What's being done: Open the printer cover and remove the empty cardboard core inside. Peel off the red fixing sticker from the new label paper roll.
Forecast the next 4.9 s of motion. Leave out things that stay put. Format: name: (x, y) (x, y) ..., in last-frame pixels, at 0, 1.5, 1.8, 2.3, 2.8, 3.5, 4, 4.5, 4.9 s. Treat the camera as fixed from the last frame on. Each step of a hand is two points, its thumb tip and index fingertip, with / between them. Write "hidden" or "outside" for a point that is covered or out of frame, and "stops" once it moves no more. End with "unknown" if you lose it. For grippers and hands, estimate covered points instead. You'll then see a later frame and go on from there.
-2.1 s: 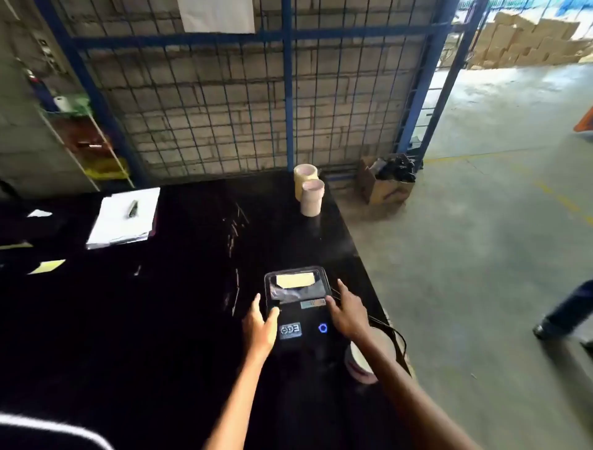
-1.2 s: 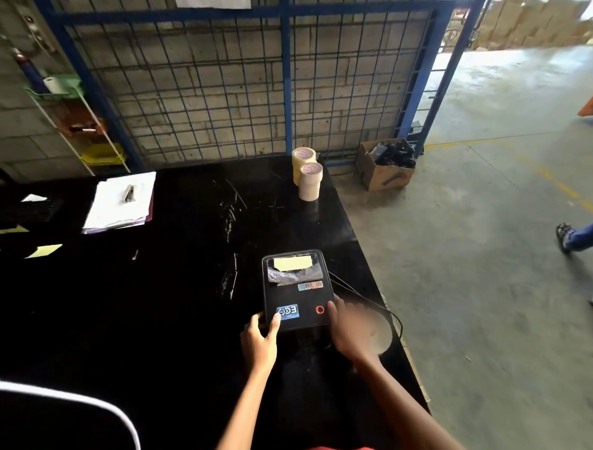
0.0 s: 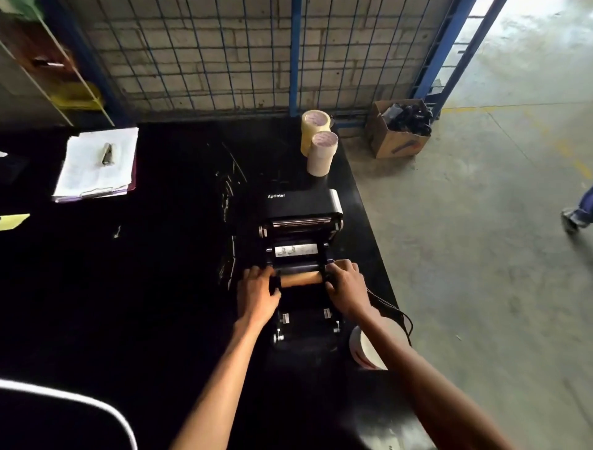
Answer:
empty brown cardboard core: (301, 278) (332, 406) (330, 409) (322, 381) (294, 384) (298, 407) stops
black plastic roll spindle: (304, 278) (337, 407) (336, 410) (327, 377) (334, 382) (349, 409) (354, 418) stops
black plastic roll guide plate: (277, 280) (269, 394) (267, 390) hidden hidden hidden hidden hidden hidden
white label paper roll: (376, 345) (376, 345) (376, 345) (376, 345) (376, 345) (376, 345) (381, 347) (379, 344) (385, 355)
red fixing sticker: (364, 362) (364, 362) (364, 362) (364, 362) (364, 362) (364, 362) (366, 363) (373, 363) (379, 364)
left hand: (276, 290)/(271, 272) (279, 411)/(268, 394) (281, 413)/(267, 387) (329, 407)/(327, 359) (293, 392)/(297, 369) (298, 420)/(300, 398) (362, 354)/(359, 347) (361, 342)/(364, 337) (371, 354)/(372, 343)
right hand: (327, 285)/(324, 270) (368, 408)/(361, 397) (366, 407)/(360, 397) (356, 377)/(350, 369) (361, 380)/(357, 375) (376, 416)/(375, 410) (373, 371)/(393, 347) (367, 369)/(381, 343) (389, 380)/(398, 359)

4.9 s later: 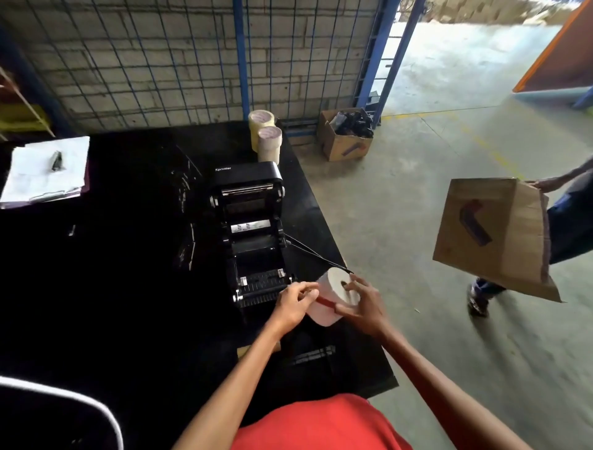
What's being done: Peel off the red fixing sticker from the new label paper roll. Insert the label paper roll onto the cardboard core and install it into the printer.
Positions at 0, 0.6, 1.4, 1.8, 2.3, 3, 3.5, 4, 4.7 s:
black plastic roll spindle: (310, 355) (310, 355) (310, 355) (310, 355) (310, 355) (309, 352) (337, 320) (331, 287) (331, 284)
white label paper roll: (332, 297) (312, 276) (309, 275) (288, 271) (278, 278) (279, 284) (278, 292) (281, 296) (286, 300)
red fixing sticker: (326, 302) (316, 270) (320, 271) (345, 280) (327, 311) stops
left hand: (316, 292)/(318, 286) (299, 271)/(300, 272) (298, 271)/(295, 268) (274, 270)/(272, 266) (261, 278)/(262, 276) (264, 282)/(264, 279) (261, 289)/(267, 284) (265, 292)/(271, 286) (271, 295)/(276, 290)
right hand: (334, 311)/(342, 298) (320, 275)/(331, 265) (315, 261)/(313, 262) (345, 275)/(346, 276) (328, 316)/(333, 309) (330, 350)/(329, 347) (363, 324)/(361, 319) (358, 290)/(357, 285) (356, 284)/(356, 279)

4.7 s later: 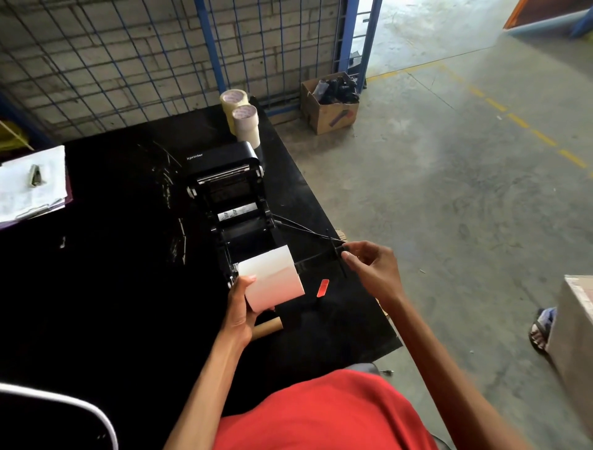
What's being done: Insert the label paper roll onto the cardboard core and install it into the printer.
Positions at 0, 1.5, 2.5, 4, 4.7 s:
black plastic roll spindle: (318, 257) (327, 290) (324, 246) (331, 246) (316, 213)
black plastic roll guide plate: hidden hidden (221, 344) (299, 252) (281, 220)
white label paper roll: (271, 279) (327, 291) (324, 249) (328, 250) (314, 217)
left hand: (257, 276)/(265, 271) (325, 284)/(301, 267) (251, 349)/(227, 341) (304, 263)/(293, 239) (279, 233)/(268, 214)
right hand: (344, 254)/(344, 248) (344, 286)/(334, 289) (343, 243)/(325, 238) (343, 238)/(321, 242) (338, 200)/(317, 210)

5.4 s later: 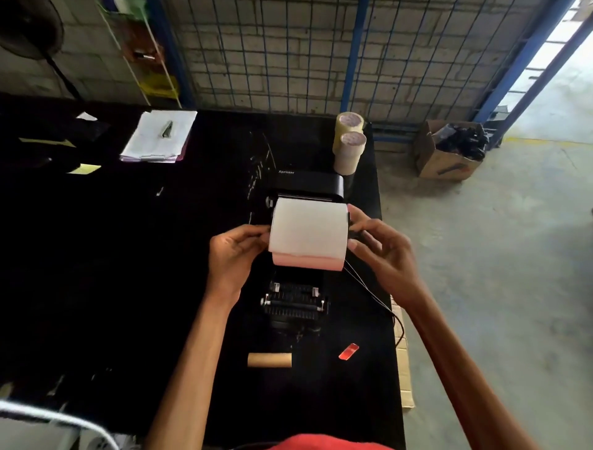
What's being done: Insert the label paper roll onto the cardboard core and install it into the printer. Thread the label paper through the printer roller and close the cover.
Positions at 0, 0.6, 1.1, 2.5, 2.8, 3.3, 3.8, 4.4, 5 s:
black plastic roll spindle: (309, 236) (300, 249) (301, 255) hidden hidden hidden hidden hidden hidden
black plastic roll guide plate: (271, 237) (275, 248) (277, 256) hidden hidden hidden hidden hidden hidden
white label paper roll: (309, 234) (299, 250) (301, 258) stops
left hand: (270, 239)/(271, 228) (269, 250)/(271, 242) (271, 258)/(273, 251) (287, 243)/(286, 226) (287, 250)/(288, 235) (272, 269)/(270, 255) (279, 248)/(274, 257) (277, 284)/(274, 283) (283, 277)/(275, 277)
right hand: (350, 243)/(348, 233) (325, 255)/(326, 246) (323, 261)/(322, 249) (309, 245)/(312, 231) (316, 243)/(312, 235) (323, 256)/(322, 256) (311, 254)/(318, 263) (315, 288)/(318, 292) (316, 283)/(315, 286)

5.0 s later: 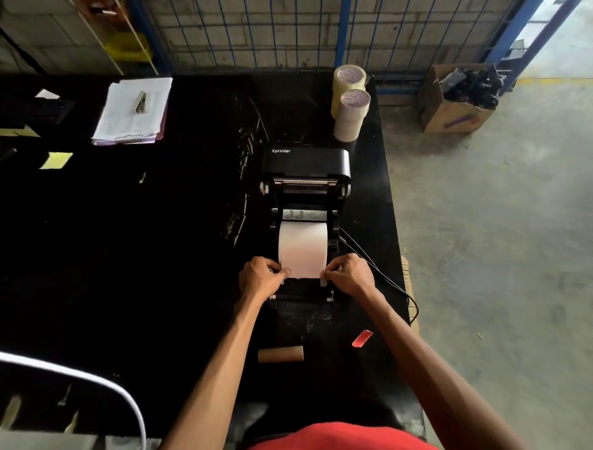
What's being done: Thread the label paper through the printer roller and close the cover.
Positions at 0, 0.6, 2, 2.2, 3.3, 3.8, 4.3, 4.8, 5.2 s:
left hand: (288, 269)/(279, 269) (299, 268)/(282, 271) (293, 302)/(294, 285) (294, 304)/(295, 286) (295, 310)/(295, 287) (297, 313)/(299, 298) (298, 339)/(287, 325) (281, 325)/(279, 340) (281, 338)/(274, 349)
right hand: (323, 272)/(323, 275) (319, 271)/(324, 278) (319, 287)/(316, 281) (320, 287)/(318, 285) (316, 300)/(317, 298) (323, 306)/(323, 306) (318, 330)/(320, 330) (317, 330)/(318, 340) (319, 345)/(329, 359)

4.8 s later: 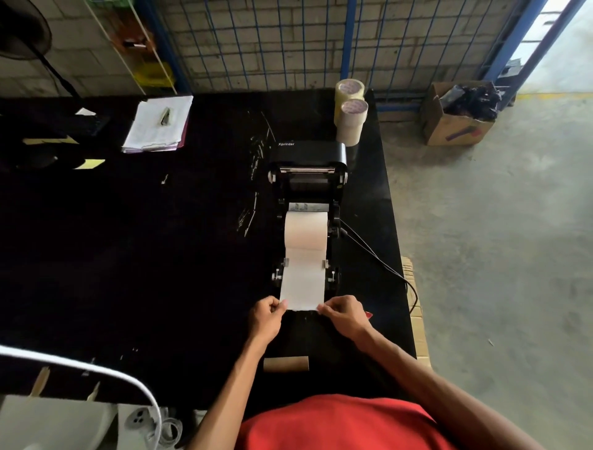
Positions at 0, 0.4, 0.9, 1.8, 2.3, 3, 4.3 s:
black label printer cover: (309, 169) (309, 169) (309, 169) (305, 240) stops
left hand: (285, 301)/(284, 314) (285, 313)/(279, 322) (275, 151)/(274, 163) (273, 271)/(267, 275) (277, 271)/(264, 267) (275, 273)/(262, 266) (275, 271)/(273, 264)
right hand: (319, 306)/(320, 314) (321, 319)/(330, 331) (343, 150)/(340, 172) (331, 275)/(341, 263) stops

